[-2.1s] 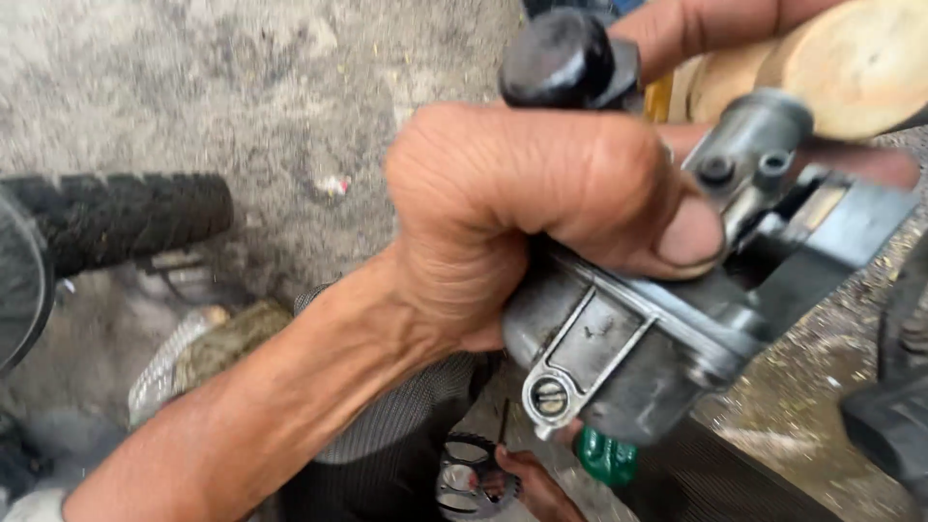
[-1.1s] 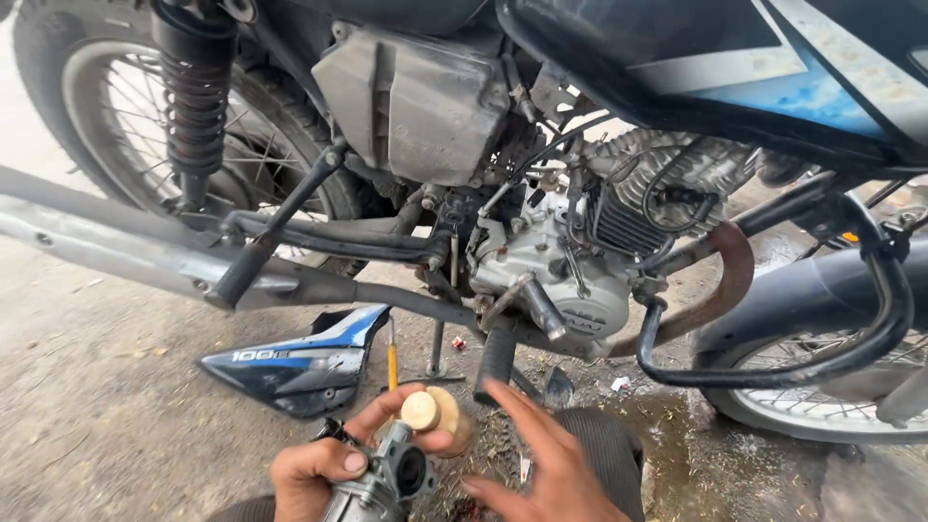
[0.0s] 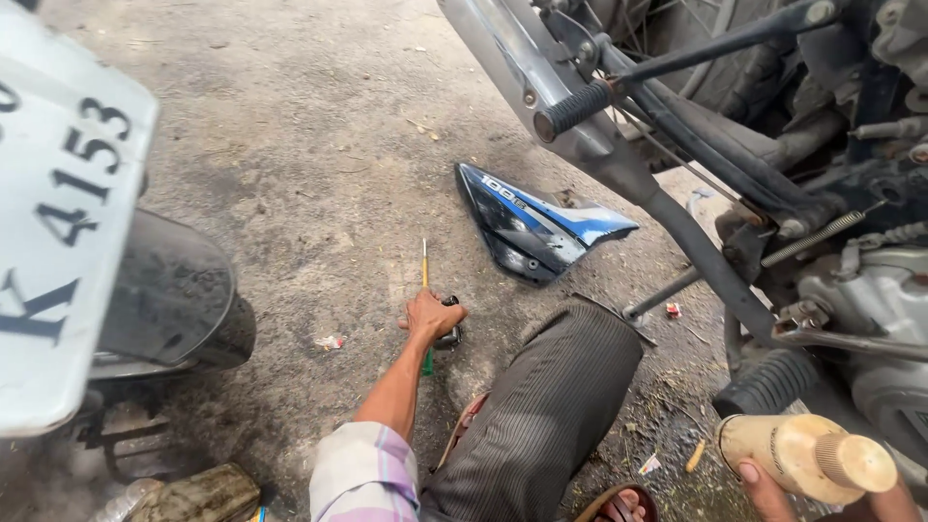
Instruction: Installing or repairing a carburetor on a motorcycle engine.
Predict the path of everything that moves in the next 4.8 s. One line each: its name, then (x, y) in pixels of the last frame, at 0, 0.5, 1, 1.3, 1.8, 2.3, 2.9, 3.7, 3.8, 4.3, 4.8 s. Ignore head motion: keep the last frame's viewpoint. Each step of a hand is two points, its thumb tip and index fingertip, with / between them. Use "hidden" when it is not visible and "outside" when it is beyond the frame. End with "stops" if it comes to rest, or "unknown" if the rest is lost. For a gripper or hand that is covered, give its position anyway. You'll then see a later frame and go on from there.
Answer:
grey metal carburetor: (450, 325) (466, 344) (466, 344) hidden hidden hidden hidden hidden hidden hidden hidden
screwdriver with green handle and yellow shaft: (426, 302) (447, 301) (464, 290) stops
beige plastic bottle: (809, 479) (855, 505) outside outside outside outside outside outside outside stops
left hand: (459, 315)/(436, 303) (469, 325)/(459, 303) (593, 299)/(587, 272) outside outside outside outside outside outside outside outside

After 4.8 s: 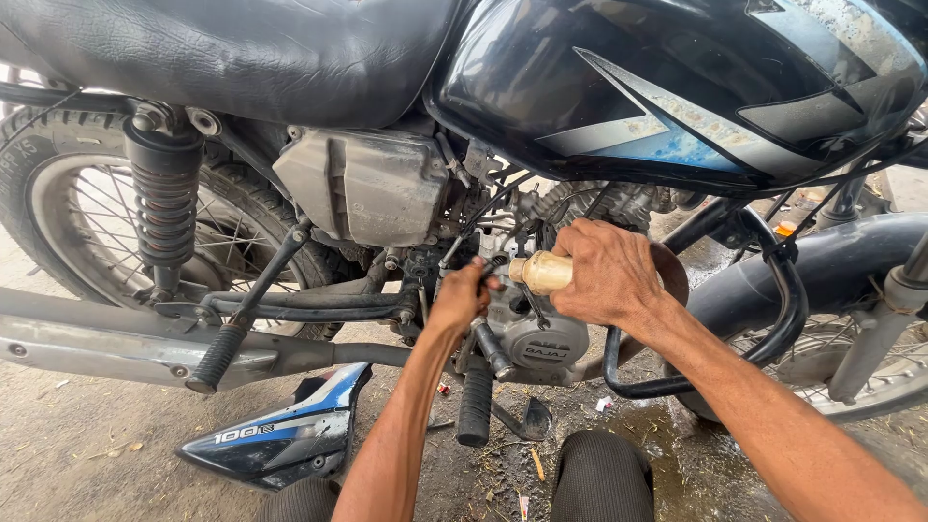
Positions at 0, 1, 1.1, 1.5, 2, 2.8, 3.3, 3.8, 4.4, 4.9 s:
beige plastic bottle: (550, 273) (568, 262) (604, 261) (693, 294) (694, 311) (701, 315) (634, 311) (431, 448) (440, 412) (445, 400)
throttle slide with spring and cap on cable: (489, 268) (476, 273) (470, 277) hidden hidden hidden hidden hidden hidden hidden
small black carburetor fitting: hidden hidden hidden hidden hidden (510, 255) (431, 307) (371, 385) (397, 406) (396, 399)
left hand: (476, 263)/(497, 289) (479, 280)/(477, 270) (469, 291)/(467, 278) (481, 301)/(475, 294) (522, 277)/(522, 262) (511, 268)/(516, 260) (426, 296)/(438, 307) (354, 373)/(371, 372) (394, 391)/(404, 393) (396, 394)/(404, 391)
right hand: (564, 286)/(567, 266) (565, 291)/(582, 262) (589, 285)/(609, 258) (678, 310)/(688, 283) (681, 331)/(695, 299) (688, 337)/(702, 306) (624, 338)/(629, 296) (424, 481)/(441, 431) (458, 424)/(455, 396) (458, 416)/(462, 393)

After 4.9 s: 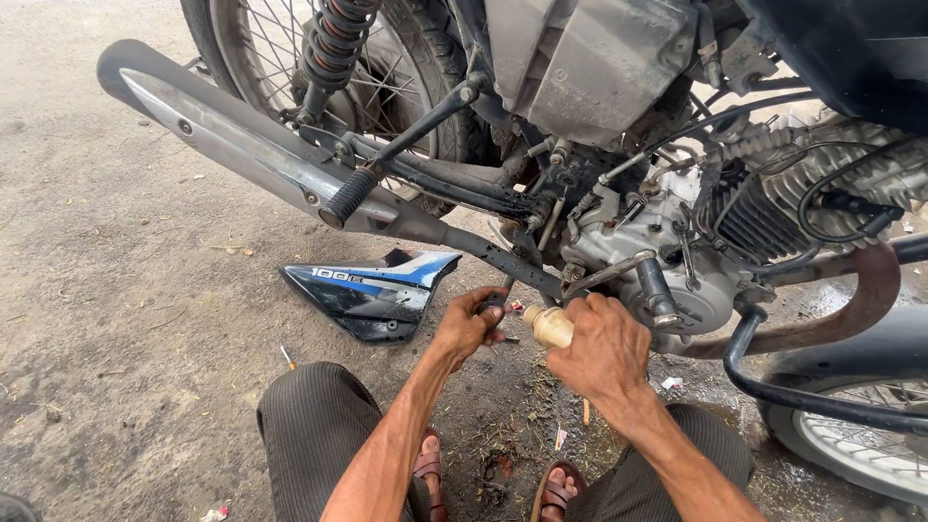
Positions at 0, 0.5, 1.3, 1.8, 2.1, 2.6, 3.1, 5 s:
beige plastic bottle: (554, 328) (554, 326) (850, 239) (800, 157) (818, 156) (461, 375) (436, 400) (434, 383)
small black carburetor fitting: (492, 307) (497, 317) hidden hidden hidden (429, 247) (411, 259) (668, 231)
left hand: (494, 303)/(501, 304) (487, 292)/(499, 305) (622, 244)/(660, 174) (712, 203)/(696, 149) (679, 209)/(689, 181) (445, 250)/(440, 233) (419, 247)/(410, 238) (665, 222)/(650, 218)
right hand: (563, 348)/(574, 327) (566, 342)/(576, 322) (810, 271)/(867, 232) (823, 157)/(839, 149) (829, 149)/(865, 142) (456, 386)/(473, 343) (426, 416)/(442, 383) unknown

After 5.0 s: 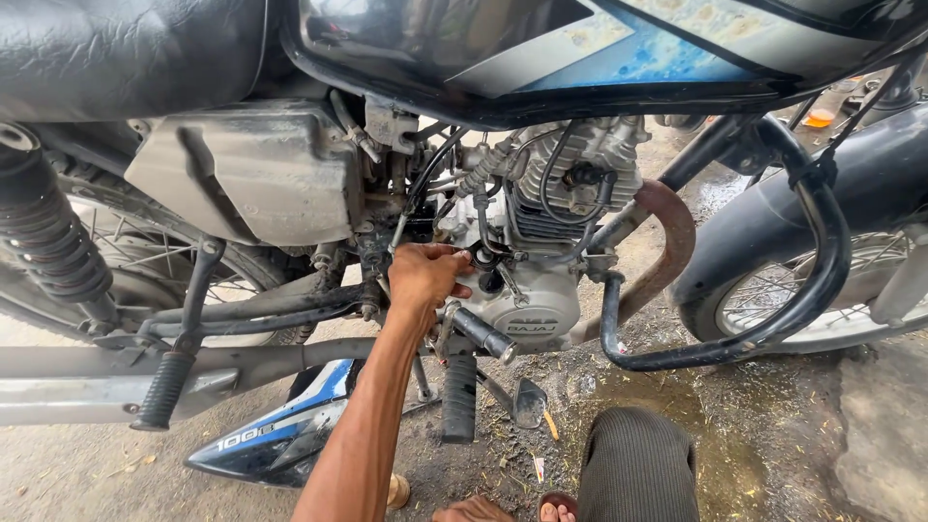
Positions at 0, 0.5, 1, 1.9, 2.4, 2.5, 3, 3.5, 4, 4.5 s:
grey metal carburetor: hidden hidden hidden outside outside (146, 505) (305, 314) (319, 309) (343, 311) (356, 304)
throttle slide with spring and cap on cable: hidden hidden hidden hidden hidden hidden (414, 208) (394, 238) (375, 254) (370, 257)
left hand: (465, 256)/(456, 256) (479, 243)/(465, 272) (286, 417)/(257, 350) outside outside outside/(83, 493) (330, 360)/(272, 270) (343, 355)/(297, 273) (360, 341)/(314, 273) (371, 333)/(320, 274)

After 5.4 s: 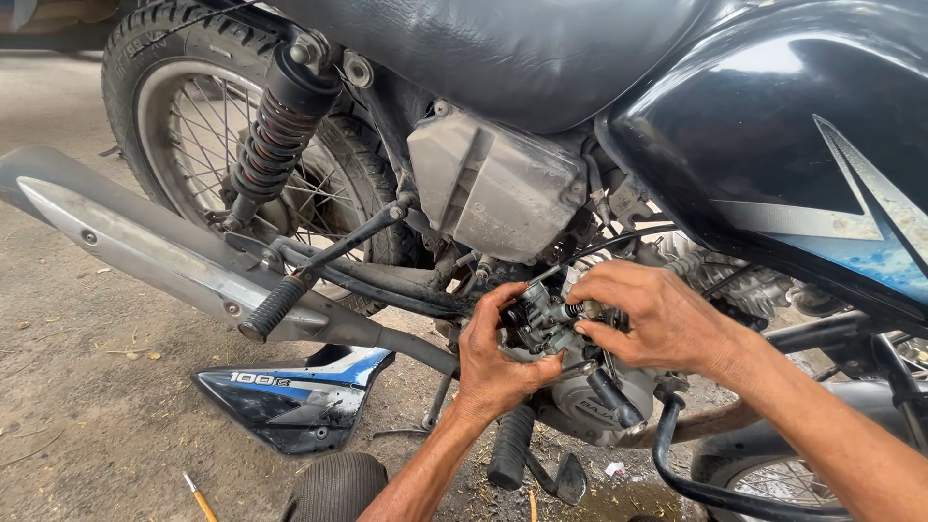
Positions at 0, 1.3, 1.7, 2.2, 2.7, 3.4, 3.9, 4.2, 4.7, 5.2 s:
grey metal carburetor: (539, 322) (555, 318) (552, 319) (558, 324) stops
throttle slide with spring and cap on cable: (571, 309) (585, 304) (579, 302) (591, 308) (587, 311) (589, 313) (589, 316) (590, 314) stops
left hand: (558, 353)/(524, 284) (568, 355)/(538, 283) (559, 362)/(544, 293) (562, 362)/(544, 299) (560, 357)/(541, 295) (566, 361)/(547, 296) (567, 361)/(547, 292) (565, 363)/(548, 294) (568, 363)/(547, 293) (572, 366)/(551, 293)
right hand: (581, 327)/(574, 299) (588, 334)/(580, 309) (575, 342)/(591, 314) (583, 337)/(594, 310) (596, 335)/(580, 304) (600, 341)/(589, 312) (574, 335)/(597, 313) (572, 332)/(605, 322) (568, 335)/(592, 315) (571, 344)/(585, 316)

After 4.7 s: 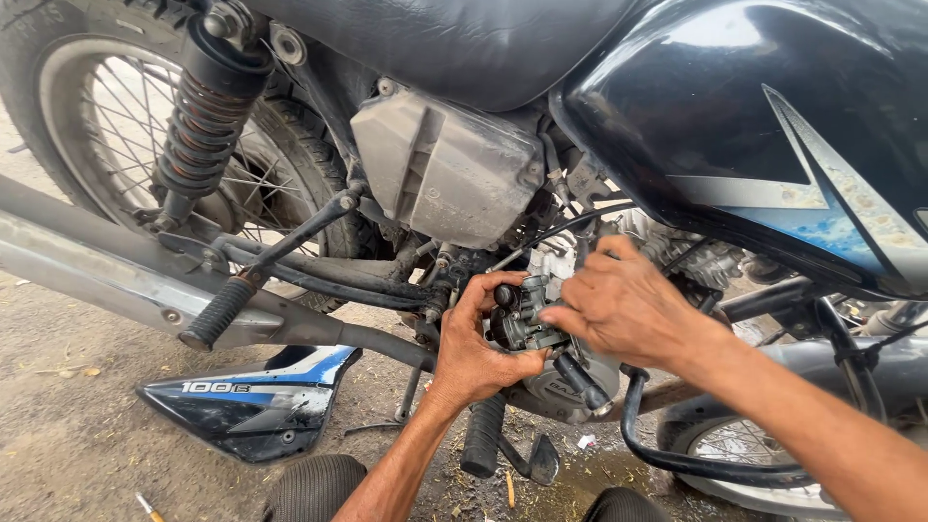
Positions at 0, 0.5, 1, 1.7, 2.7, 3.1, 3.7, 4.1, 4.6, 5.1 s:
grey metal carburetor: (528, 315) (530, 315) (533, 313) (520, 287) (618, 277) (604, 272) (580, 259) (603, 249) (585, 246) (598, 239)
throttle slide with spring and cap on cable: (560, 294) (561, 294) (562, 296) (542, 260) hidden hidden (595, 240) (616, 240) (593, 229) (605, 223)
left hand: (545, 350)/(521, 279) (549, 353)/(525, 280) (547, 347)/(522, 277) (553, 303)/(500, 264) (627, 248)/(637, 207) (620, 326)/(622, 298) (634, 329)/(627, 284) (632, 330)/(621, 278) (620, 336)/(617, 276) (628, 330)/(625, 268)
right hand: (543, 322)/(566, 300) (547, 331)/(560, 301) (553, 326)/(565, 296) (558, 314)/(591, 264) (599, 302)/(609, 279) (584, 295)/(615, 281) (586, 307)/(567, 295) (620, 318)/(578, 271) (575, 330)/(543, 303) (579, 287)/(540, 265)

